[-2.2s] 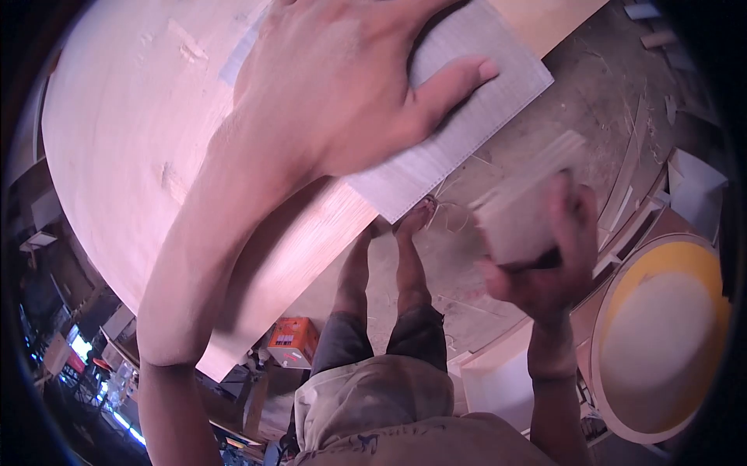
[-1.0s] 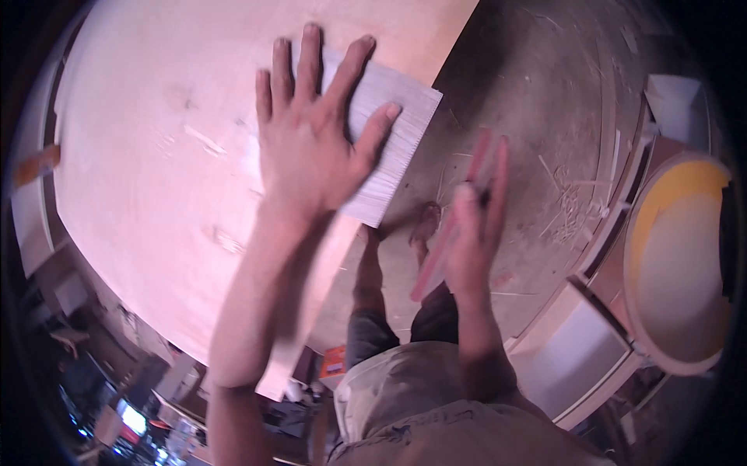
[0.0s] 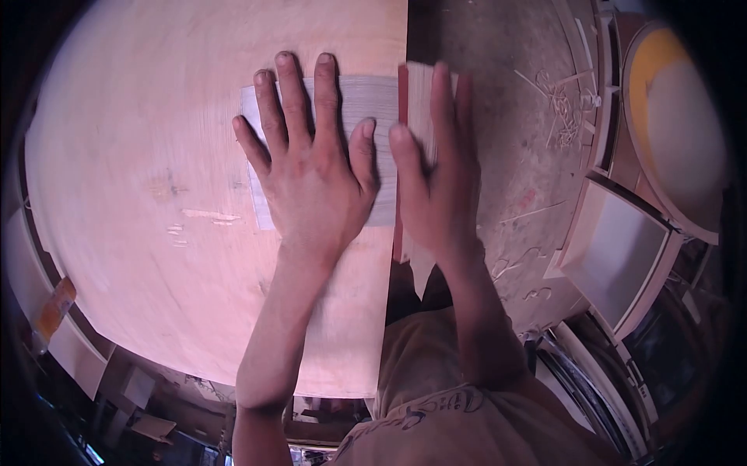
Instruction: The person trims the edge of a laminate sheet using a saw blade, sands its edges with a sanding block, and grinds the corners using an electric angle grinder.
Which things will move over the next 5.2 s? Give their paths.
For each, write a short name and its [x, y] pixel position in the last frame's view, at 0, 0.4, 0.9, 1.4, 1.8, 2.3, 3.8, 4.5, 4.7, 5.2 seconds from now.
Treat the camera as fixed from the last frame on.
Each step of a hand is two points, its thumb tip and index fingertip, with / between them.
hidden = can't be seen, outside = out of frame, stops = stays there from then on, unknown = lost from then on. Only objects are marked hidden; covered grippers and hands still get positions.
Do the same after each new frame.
wooden sanding block with red sandpaper: [430, 169] [497, 156] [399, 198] [445, 155] [418, 103] [417, 115] [420, 105] [399, 171] [451, 63] [541, 223]
right hand: [404, 126]/[446, 68] [476, 108]/[514, 56] [383, 202]/[419, 137] [411, 122]/[459, 56] [398, 39]/[439, 4] [396, 72]/[428, 27] [424, 141]/[408, 86] [397, 182]/[401, 122] [449, 66]/[472, 19] [537, 191]/[524, 192]

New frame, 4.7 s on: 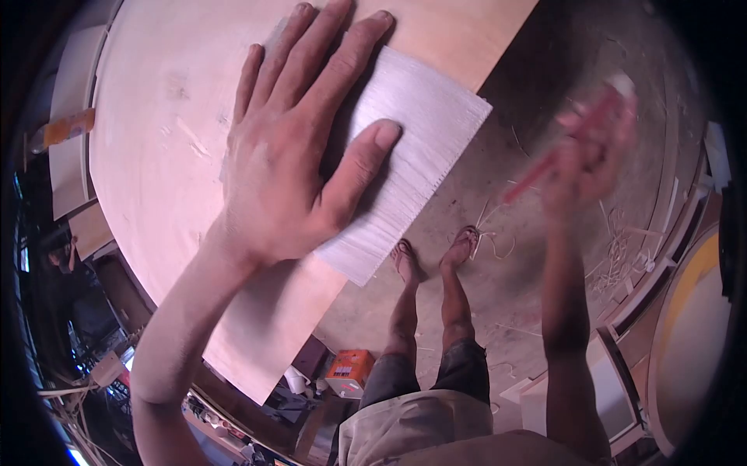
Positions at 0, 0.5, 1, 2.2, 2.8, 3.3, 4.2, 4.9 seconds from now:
grey wood-grain laminate sheet: hidden [309, 141] [295, 151] outside [156, 443] [106, 377] [68, 230] [61, 129]
wooden sanding block with red sandpaper: [568, 142] [534, 357] [572, 282] hidden hidden hidden hidden hidden
right hand: [567, 143]/[619, 107] [554, 328]/[540, 320] [610, 245]/[566, 228] unknown

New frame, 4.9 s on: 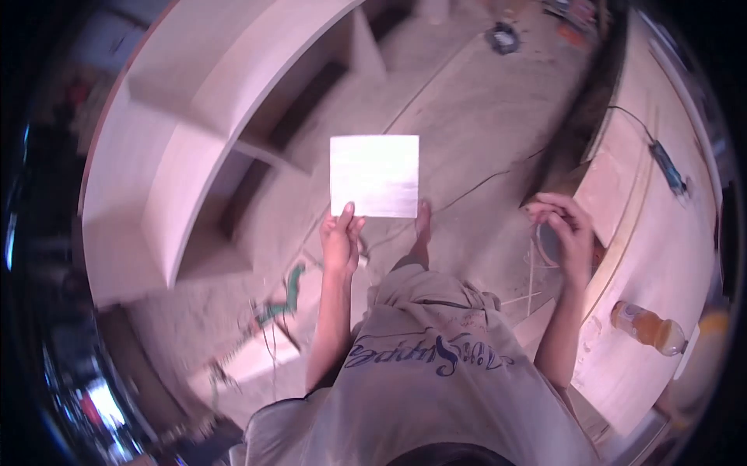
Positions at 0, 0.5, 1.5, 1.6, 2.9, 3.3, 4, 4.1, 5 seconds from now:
grey wood-grain laminate sheet: [375, 176] [525, 12] [636, 72] [636, 75] [620, 166] [620, 166] [620, 166] [620, 166] [616, 178]
blue electric angle grinder: [668, 168] [668, 168] [666, 184] [665, 185] [578, 62] [614, 93] [596, 103] [598, 103] [562, 110]
left hand: [351, 203]/[351, 197] [487, 17]/[489, 12] [628, 65]/[630, 70] [630, 68]/[632, 74] [568, 49]/[552, 57] [582, 58]/[578, 74] [576, 67]/[575, 83] [581, 69]/[581, 86] [600, 179]/[611, 206]
right hand: [555, 222]/[544, 203] [556, 173]/[551, 164] [670, 174]/[666, 198] [672, 178]/[668, 201] [570, 41]/[603, 86] [620, 71]/[617, 107] [597, 91]/[584, 110] [601, 92]/[586, 113] [553, 124]/[564, 137]

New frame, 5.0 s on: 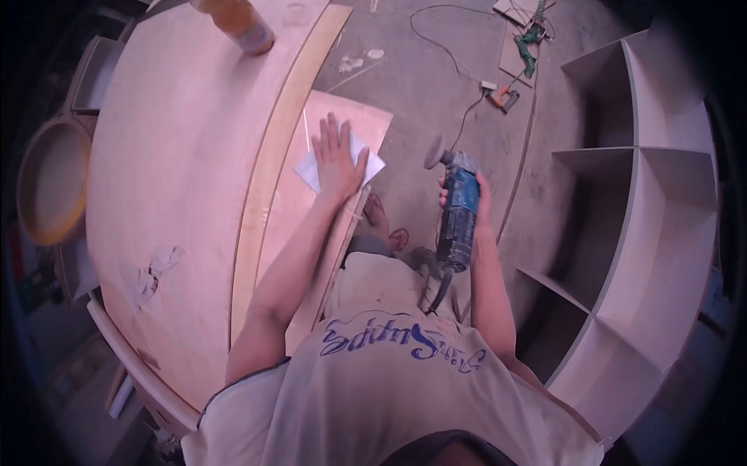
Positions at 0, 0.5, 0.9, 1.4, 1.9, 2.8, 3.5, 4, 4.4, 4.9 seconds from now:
grey wood-grain laminate sheet: [340, 167] [338, 169] [337, 167] [339, 161] [339, 160] [340, 173] [347, 181] stops
blue electric angle grinder: [459, 207] [423, 225] [424, 224] [424, 224] [425, 224] [428, 222] [423, 220] [413, 231] [414, 225] [422, 222]
left hand: [369, 153]/[348, 122] [366, 152]/[353, 122] [368, 153]/[356, 122] [371, 154]/[373, 124] [370, 151]/[365, 119] [367, 153]/[344, 127] [359, 149]/[325, 137] [356, 156]/[328, 135] [363, 160]/[331, 134] [363, 164]/[337, 133]
right hand: [480, 170]/[448, 173] [430, 186]/[409, 196] [428, 186]/[410, 191] [427, 185]/[408, 198] [426, 186]/[410, 194] [431, 182]/[415, 187] [432, 180]/[409, 191] [426, 192]/[402, 204] [428, 186]/[402, 197] [431, 183]/[407, 194]

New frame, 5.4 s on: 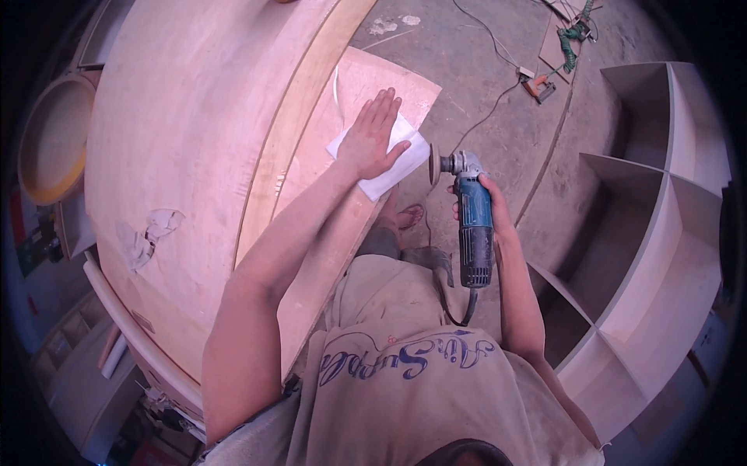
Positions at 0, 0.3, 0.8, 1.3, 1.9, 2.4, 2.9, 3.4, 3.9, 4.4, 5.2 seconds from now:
grey wood-grain laminate sheet: [378, 149] [378, 145] [380, 142] [390, 138] [388, 144] [378, 160] [384, 170] [383, 168] [379, 165] stops
blue electric angle grinder: [473, 214] [475, 213] [475, 213] [507, 250] [506, 262] [483, 242] [463, 227] [468, 228] [474, 230] stops
left hand: [407, 142]/[396, 97] [409, 144]/[407, 99] [408, 134]/[408, 91] [397, 175]/[383, 103] [393, 144]/[402, 123] [405, 154]/[376, 113] [408, 152]/[366, 123] [411, 153]/[377, 115] [411, 154]/[388, 112] [410, 156]/[405, 113] [408, 155]/[394, 117]
right hand: [482, 175]/[468, 167] [481, 175]/[467, 166] [485, 173]/[467, 169] [529, 219]/[504, 216] [532, 234]/[507, 227] [505, 209]/[475, 208] [482, 188]/[450, 197] [483, 189]/[455, 196] [484, 188]/[458, 193] stops

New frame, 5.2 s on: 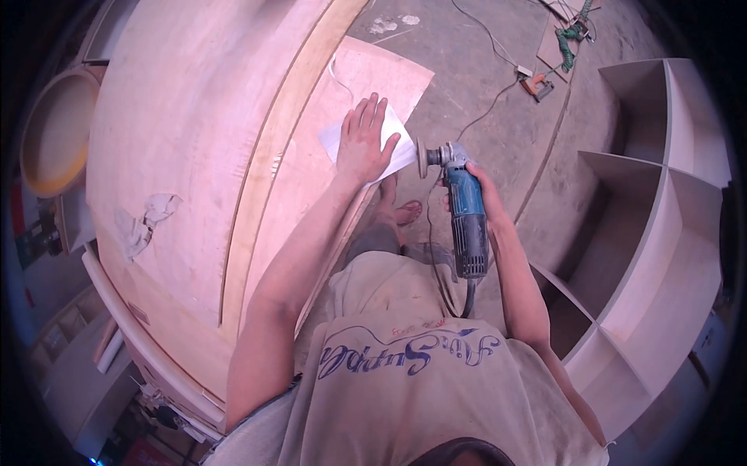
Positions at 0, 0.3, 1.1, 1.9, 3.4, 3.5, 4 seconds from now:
grey wood-grain laminate sheet: [369, 142] [366, 147] [371, 162] [373, 161] [368, 148] [368, 146] [370, 141]
blue electric angle grinder: [465, 206] [465, 205] [458, 211] [442, 218] [460, 213] stops
left hand: [396, 135]/[382, 99] [394, 136]/[374, 102] [386, 137]/[352, 113] [379, 142]/[344, 119] [386, 139]/[380, 101] [387, 138]/[386, 101] [389, 134]/[403, 104]
right hand: [470, 162]/[448, 170] [471, 161]/[448, 170] [467, 169]/[442, 179] [461, 176]/[427, 188] [467, 171]/[443, 181] stops

